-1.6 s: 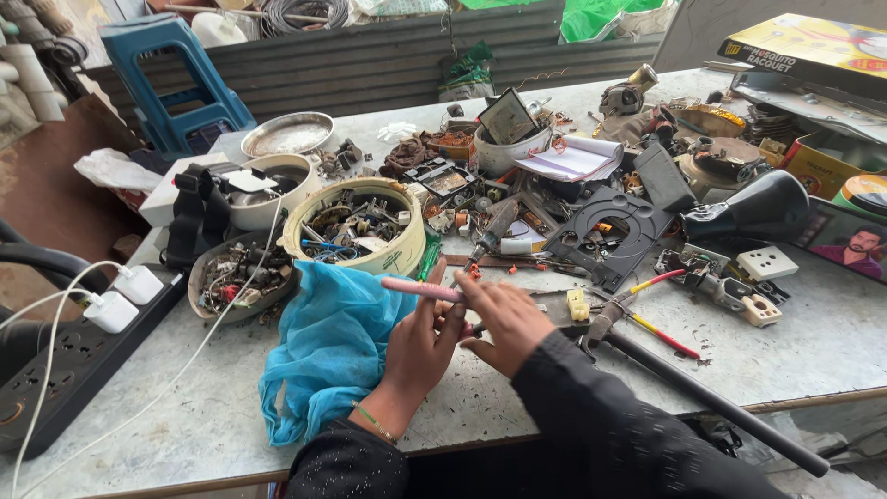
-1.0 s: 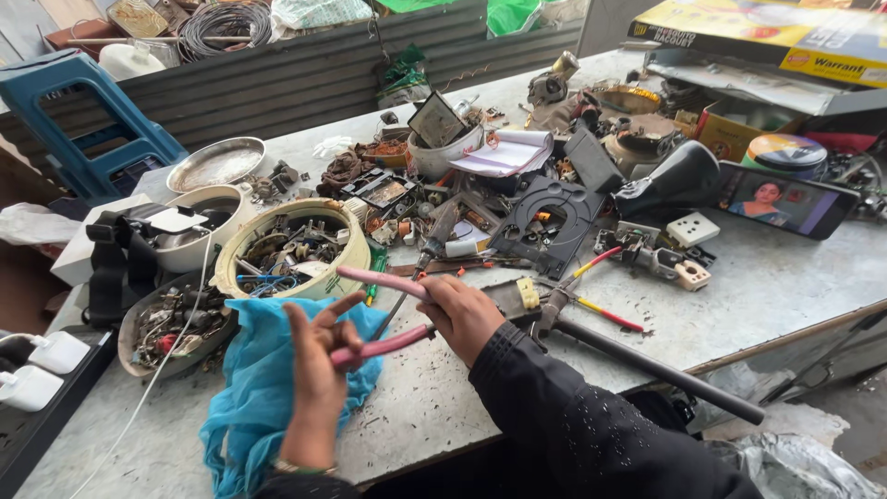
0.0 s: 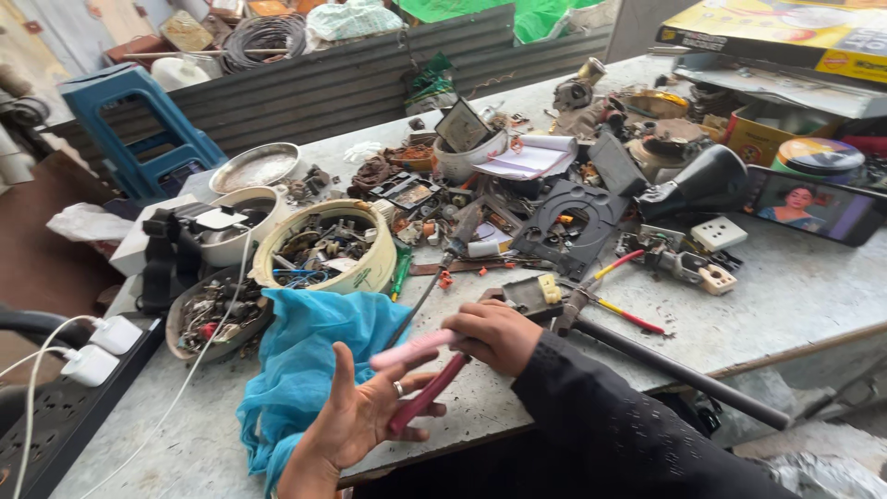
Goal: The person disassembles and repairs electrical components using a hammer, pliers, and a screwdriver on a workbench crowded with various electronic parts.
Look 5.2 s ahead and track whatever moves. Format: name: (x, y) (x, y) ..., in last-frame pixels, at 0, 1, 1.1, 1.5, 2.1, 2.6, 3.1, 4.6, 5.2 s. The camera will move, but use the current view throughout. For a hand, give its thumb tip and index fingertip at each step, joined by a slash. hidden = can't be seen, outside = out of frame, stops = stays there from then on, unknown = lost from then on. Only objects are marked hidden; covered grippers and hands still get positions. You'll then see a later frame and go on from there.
pliers with pink and red handles: (432, 363) (469, 376) (472, 369) (468, 365) (485, 374) (495, 382) (502, 384) (506, 391) (511, 403)
black module with cream connector: (532, 294) (548, 289) (533, 298) (525, 303) (518, 308) (514, 309) (510, 303) (494, 312) (514, 311)
left hand: (336, 346)/(435, 356) (451, 404)/(476, 378) (445, 401)/(474, 377) (428, 391)/(470, 372) (440, 424)/(475, 378) (466, 438)/(484, 375) (498, 447)/(479, 374) (511, 478)/(471, 417) (540, 467)/(503, 437)
right hand: (452, 348)/(441, 328) (511, 349)/(495, 301) (527, 326)/(536, 266) (533, 288)/(532, 258) (526, 291)/(519, 264) (543, 362)/(541, 341) (528, 473)/(496, 452) (554, 463)/(483, 466) outside/(458, 484)

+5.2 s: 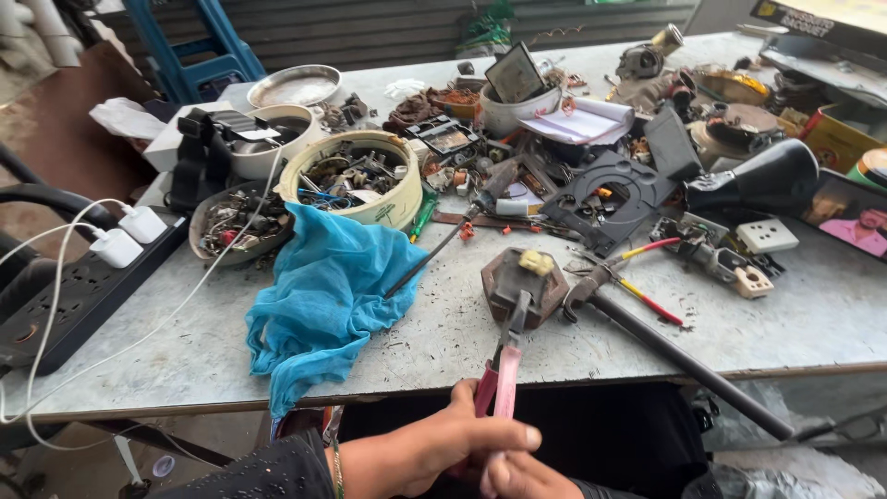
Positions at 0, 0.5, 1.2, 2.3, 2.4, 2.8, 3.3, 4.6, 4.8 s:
pliers with pink and red handles: (506, 367) (482, 373) (479, 356) (479, 355) (481, 356) (499, 356) (499, 365) (421, 321) (416, 321)
black module with cream connector: (524, 279) (512, 283) (505, 270) (504, 268) (502, 268) (524, 273) (522, 286) (505, 274) (505, 274)
hammer with dark handle: (665, 349) (625, 327) (565, 304) (586, 274) (626, 176) (613, 234) (611, 217) (589, 281) (593, 292)
left hand: (524, 432)/(492, 400) (481, 407)/(486, 405) (492, 396)/(488, 416) (490, 369)/(496, 392) (490, 367)/(496, 390) (500, 367)/(508, 389) (509, 376)/(513, 410) (427, 376)/(404, 318) (420, 355)/(393, 300)
right hand: outside/(440, 435) (660, 373)/(660, 319) (654, 358)/(637, 296) (624, 332)/(599, 276) (624, 331)/(599, 275) (617, 329)/(590, 275) (618, 331)/(591, 276) (614, 329)/(594, 286) (607, 349)/(596, 305)

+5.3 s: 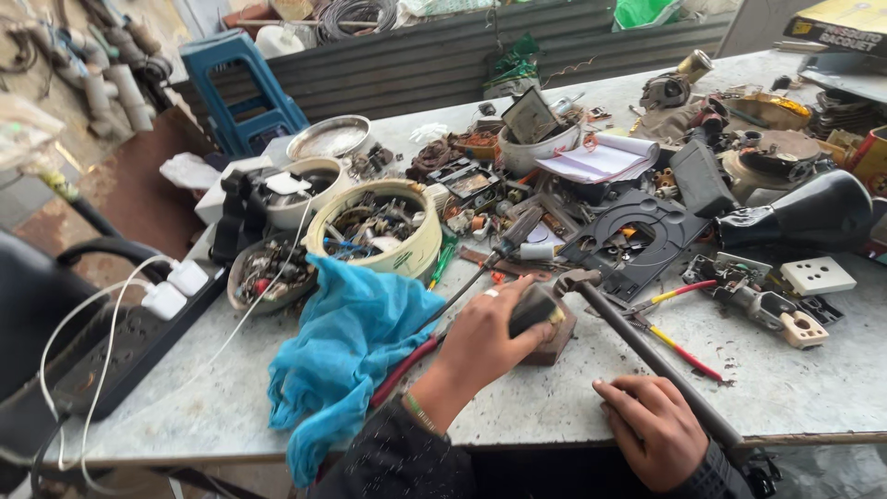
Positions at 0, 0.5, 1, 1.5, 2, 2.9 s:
black module with cream connector: (534, 310) (550, 363) (567, 402) (578, 411) (586, 423) (593, 409)
left hand: (548, 331)/(527, 279) (534, 349)/(536, 321) (553, 384)/(550, 350) (565, 401)/(555, 353) (583, 454)/(561, 364) (571, 444)/(557, 368)
right hand: (610, 411)/(598, 382) (606, 415)/(604, 372) (584, 424)/(596, 373) (600, 421)/(601, 377) (601, 408)/(599, 390) (610, 404)/(605, 378)

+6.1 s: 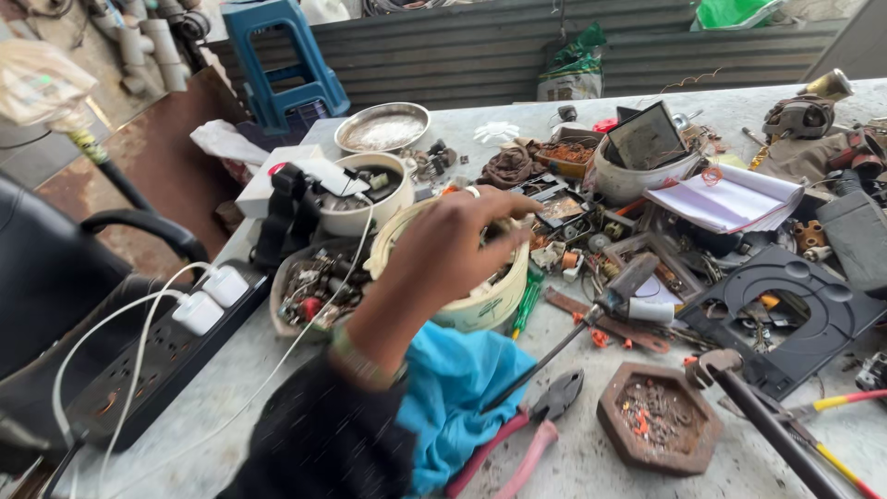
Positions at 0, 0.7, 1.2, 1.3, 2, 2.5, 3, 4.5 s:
hammer with dark handle: (769, 427) (765, 397) (806, 402) stops
cream round tub of scrap parts: (457, 274) (455, 290) (468, 303) stops
small metal component with prongs: hidden hidden (527, 273) (571, 317) (644, 382) (422, 188) (358, 188) hidden
left hand: (528, 237)/(531, 207) (504, 292)/(494, 270) (528, 280)/(534, 267) (564, 316)/(573, 299) (641, 402)/(657, 346) (434, 197)/(437, 181) (389, 204)/(380, 180) (533, 314)/(546, 311)
right hand: (791, 491)/(798, 459) (786, 436)/(779, 401) (663, 366)/(647, 331) (628, 387)/(621, 342) (669, 399)/(642, 373) (642, 377)/(622, 359) (646, 393)/(637, 376) (633, 377)/(609, 351)

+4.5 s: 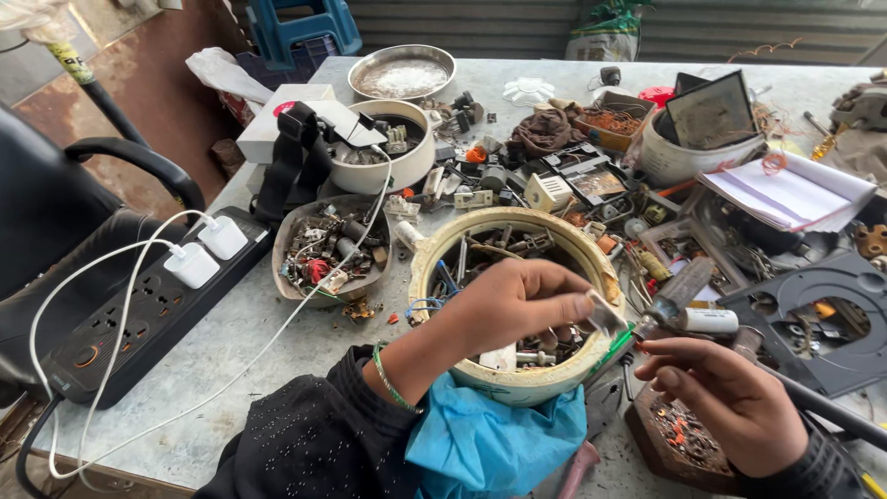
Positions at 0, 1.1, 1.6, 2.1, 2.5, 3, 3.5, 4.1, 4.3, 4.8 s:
small white switch: (604, 315) (628, 369) (636, 398) (650, 387) (648, 388) (653, 393) (645, 388) (626, 356) (616, 338) (627, 337)
green-handled screwdriver: (614, 348) (614, 348) (614, 348) (614, 348) (614, 348) (614, 348) (614, 348) (614, 348) (607, 351) (596, 356)
left hand: (583, 303)/(594, 299) (616, 386)/(633, 360) (615, 413)/(628, 386) (628, 392)/(644, 366) (639, 415)/(647, 379) (641, 417)/(654, 397) (634, 410)/(655, 370) (619, 373)/(633, 344) (614, 355)/(628, 315) (629, 354)/(641, 316)
right hand: (677, 379)/(651, 346) (655, 415)/(661, 371) (634, 443)/(665, 418) (661, 410)/(700, 366) (656, 409)/(666, 375) (672, 393)/(652, 377) (678, 389)/(654, 386) (696, 391)/(691, 379) (740, 350)/(737, 335) (618, 347)/(604, 336)

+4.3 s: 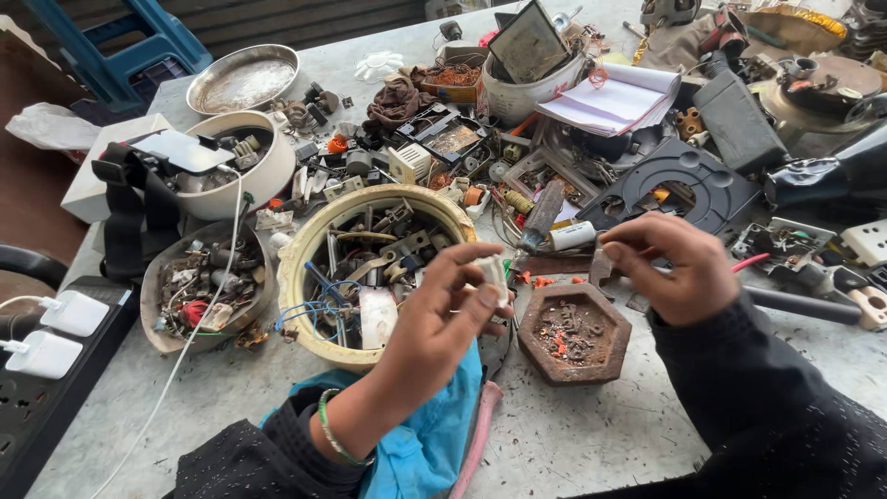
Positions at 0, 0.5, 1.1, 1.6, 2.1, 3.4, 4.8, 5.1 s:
small white switch: (493, 277) (504, 273) (476, 252) (470, 241) (499, 295) (488, 271) (483, 274) (480, 274)
green-handled screwdriver: (510, 278) (504, 290) (497, 304) (563, 297) (609, 362) (594, 307) (557, 308) (552, 316)
left hand: (494, 293)/(500, 253) (509, 288)/(511, 250) (473, 260)/(482, 228) (467, 248)/(476, 214) (478, 294)/(516, 258) (501, 287)/(504, 223) (495, 285)/(501, 226) (492, 286)/(496, 226)
right hand: (608, 253)/(603, 241) (524, 284)/(509, 278) (516, 302)/(481, 278) (608, 303)/(560, 274) (617, 380)/(600, 322) (618, 329)/(584, 278) (571, 334)/(544, 287) (570, 345)/(538, 291)

